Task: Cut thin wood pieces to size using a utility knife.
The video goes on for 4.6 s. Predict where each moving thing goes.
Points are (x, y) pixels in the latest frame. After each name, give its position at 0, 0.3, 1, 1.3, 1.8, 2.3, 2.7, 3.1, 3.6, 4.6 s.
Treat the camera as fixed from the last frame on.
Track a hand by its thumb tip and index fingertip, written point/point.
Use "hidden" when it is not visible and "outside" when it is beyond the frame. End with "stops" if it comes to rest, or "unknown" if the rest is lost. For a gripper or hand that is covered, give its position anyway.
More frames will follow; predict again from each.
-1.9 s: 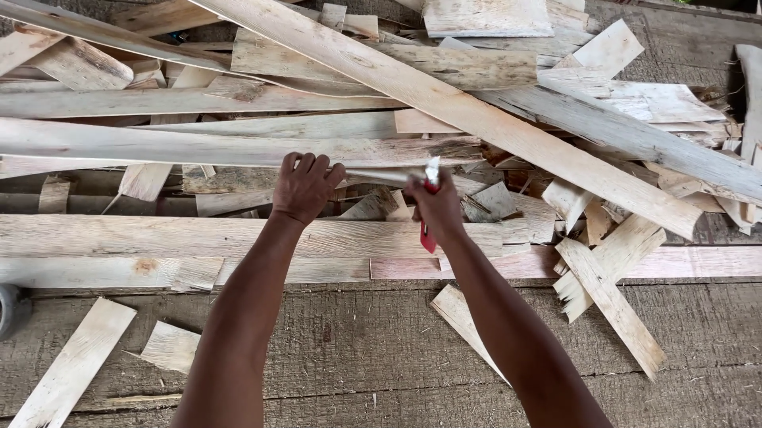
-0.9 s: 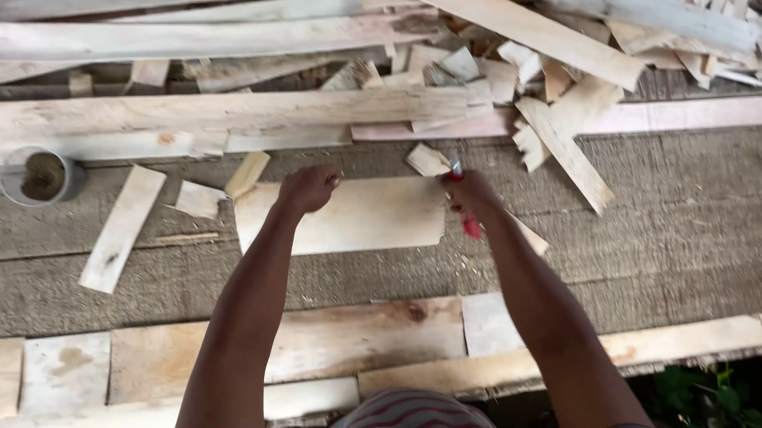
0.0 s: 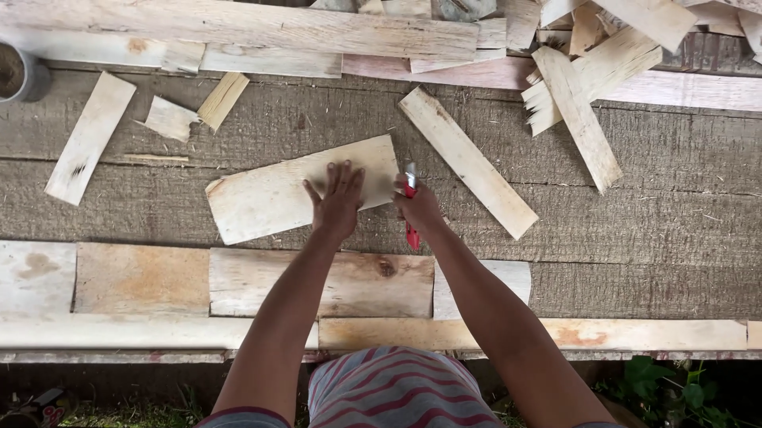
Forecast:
red utility knife: (411, 204) (463, 177) (469, 165) (427, 212) (419, 216) (415, 216) (418, 214) (416, 211) (422, 203) (414, 201)
narrow straight wood strip: (468, 163) (468, 163) (442, 166) (389, 198) (379, 203) stops
left hand: (361, 204)/(362, 170) (375, 207)/(365, 164) (388, 176)/(380, 151) (377, 183)/(344, 156) (362, 192)/(356, 161) (385, 199)/(370, 154) stops
right hand: (393, 196)/(399, 184) (446, 187)/(472, 154) (461, 168)/(463, 165) (410, 203)/(409, 197) (402, 220)/(405, 206) (398, 221)/(406, 213) (400, 218)/(405, 212) (400, 218)/(406, 213) (423, 189)/(419, 192) (402, 207)/(413, 200)

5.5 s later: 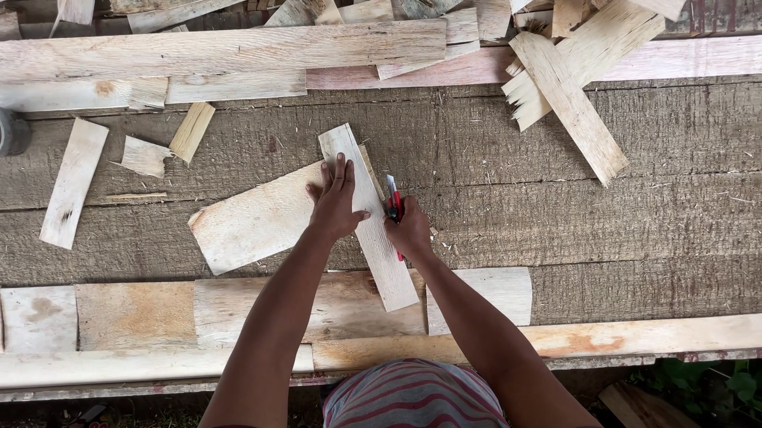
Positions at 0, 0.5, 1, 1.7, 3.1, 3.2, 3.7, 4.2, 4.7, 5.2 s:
red utility knife: (395, 212) (402, 203) (371, 168) (367, 161) (400, 221) (395, 199) (368, 162) (366, 158) (382, 188) (393, 224)
right hand: (385, 220)/(395, 210) (387, 207)/(401, 206) (366, 185)/(378, 180) (371, 186)/(374, 173) (408, 247)/(409, 234) (396, 224)/(400, 213) (375, 183)/(377, 172) (372, 181)/(378, 165) (385, 203)/(388, 188) (399, 248)/(400, 235)

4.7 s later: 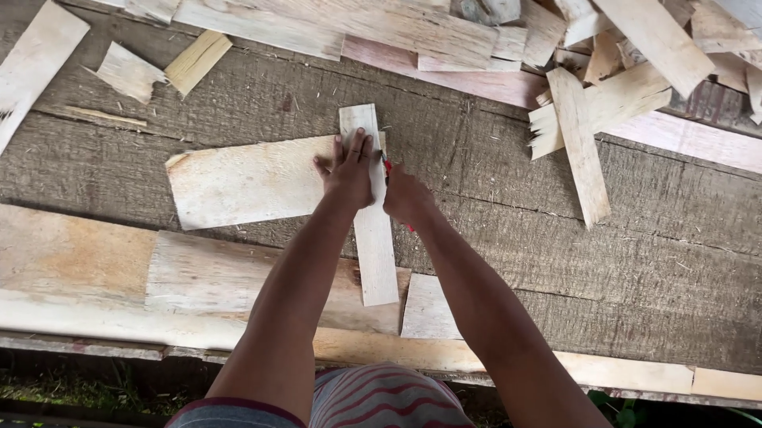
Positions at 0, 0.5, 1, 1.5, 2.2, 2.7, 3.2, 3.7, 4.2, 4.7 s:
red utility knife: (392, 181) (394, 219) (400, 180) (387, 160) (407, 216) (387, 154) (394, 196) (393, 156) (388, 165) (406, 224)
right hand: (393, 197)/(397, 182) (395, 245)/(398, 232) (398, 197)/(403, 186) (381, 178)/(393, 162) (407, 231)/(410, 214) (383, 168)/(394, 156) (394, 215)/(399, 197) (393, 176)/(400, 154) (376, 185)/(381, 167) (405, 242)/(409, 226)

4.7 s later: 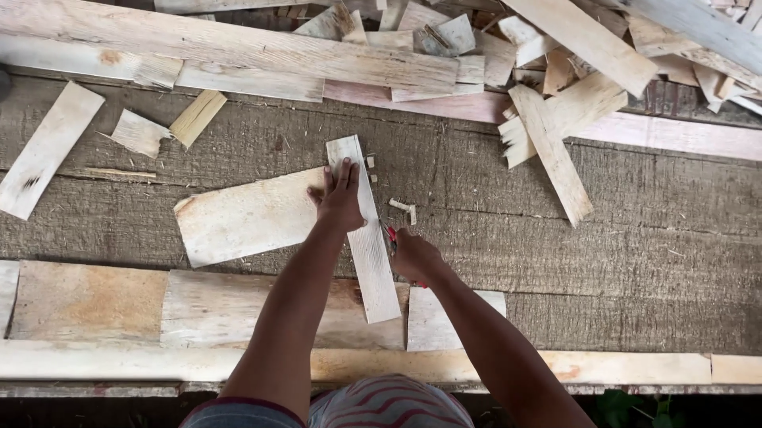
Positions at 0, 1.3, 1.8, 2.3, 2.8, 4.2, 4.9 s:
red utility knife: (396, 241) (414, 194) (407, 193) (439, 125) (393, 182) (441, 242) (495, 280)
wide pale veneer sheet: (270, 214) (270, 214) (270, 214) (270, 214) (274, 217) (295, 173) (353, 241)
narrow straight wood strip: (363, 229) (439, 166) stops
small wood offcut scraps: (404, 208) (399, 207) (393, 205) (406, 127) (410, 73) stops
left hand: (364, 223)/(355, 166) (370, 186)/(372, 160) (373, 187)/(373, 182) (409, 120)/(404, 112) (334, 187)/(321, 161) (235, 201)/(226, 190) (282, 239)/(283, 229)
right hand: (397, 257)/(400, 243) (397, 218)/(416, 206) (404, 207)/(410, 201) (414, 126)/(429, 124) (376, 190)/(389, 183) (420, 232)/(436, 235) (466, 274)/(486, 264)

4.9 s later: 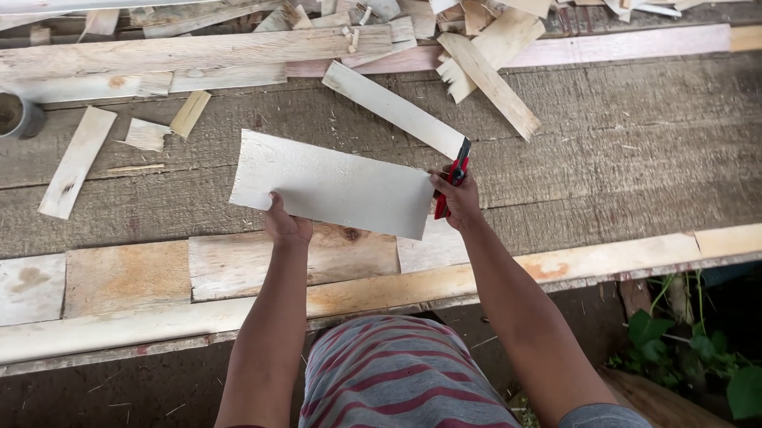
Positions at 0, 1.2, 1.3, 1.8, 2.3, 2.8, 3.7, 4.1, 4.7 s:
red utility knife: (454, 177) (624, 196) (627, 200) (635, 219) (631, 221) (629, 220) (637, 220) (636, 221) (629, 224)
wide pale veneer sheet: (333, 185) (514, 195) (520, 202) (527, 218) (535, 221) (541, 220) stops
left hand: (272, 194)/(273, 190) (435, 178)/(442, 172) (438, 189)/(437, 182) (450, 208)/(438, 204) (470, 213)/(463, 207) (473, 232)/(469, 225) (468, 235)/(467, 229) (490, 241)/(483, 231) (487, 251)/(479, 229)
right hand: (427, 177)/(444, 168) (599, 195)/(615, 187) (603, 201)/(619, 193) (618, 220)/(627, 216) (618, 224)/(625, 220) (615, 221)/(622, 222) (622, 224)/(628, 224) (620, 225)/(628, 225) (615, 230)/(624, 229)

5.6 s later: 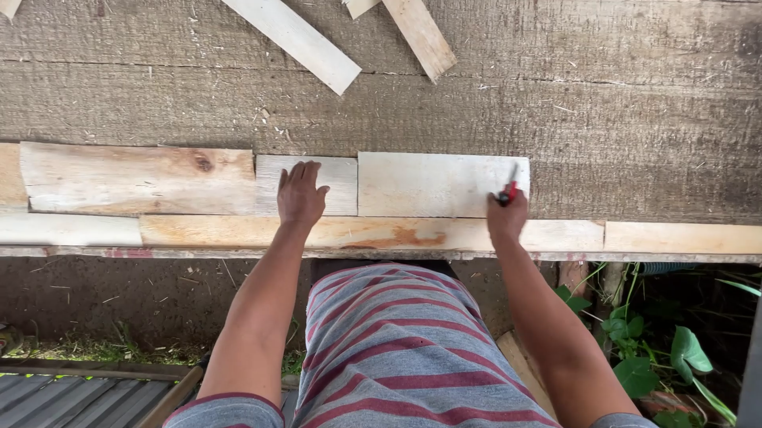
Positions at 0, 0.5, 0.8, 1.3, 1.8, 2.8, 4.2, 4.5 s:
red utility knife: (508, 191) (373, 188) (372, 187) (375, 189) (371, 181) (375, 183) (409, 173) (394, 177)
short greyish-white veneer piece: (307, 185) (303, 186) (303, 183) (304, 182) (304, 185) (305, 183) (349, 91) (349, 91)
left hand: (326, 189)/(318, 166) (310, 196)/(306, 154) (309, 194)/(307, 155) (311, 195)/(306, 159) (309, 194)/(325, 164) (324, 205)/(329, 153) (357, 182)/(356, 181) (349, 185)/(347, 179)
right hand: (490, 196)/(502, 197) (353, 198)/(367, 197) (351, 194)/(364, 195) (356, 194)/(365, 193) (347, 186)/(365, 190) (353, 188)/(362, 187) (391, 177)/(400, 174) (375, 180)/(383, 177)

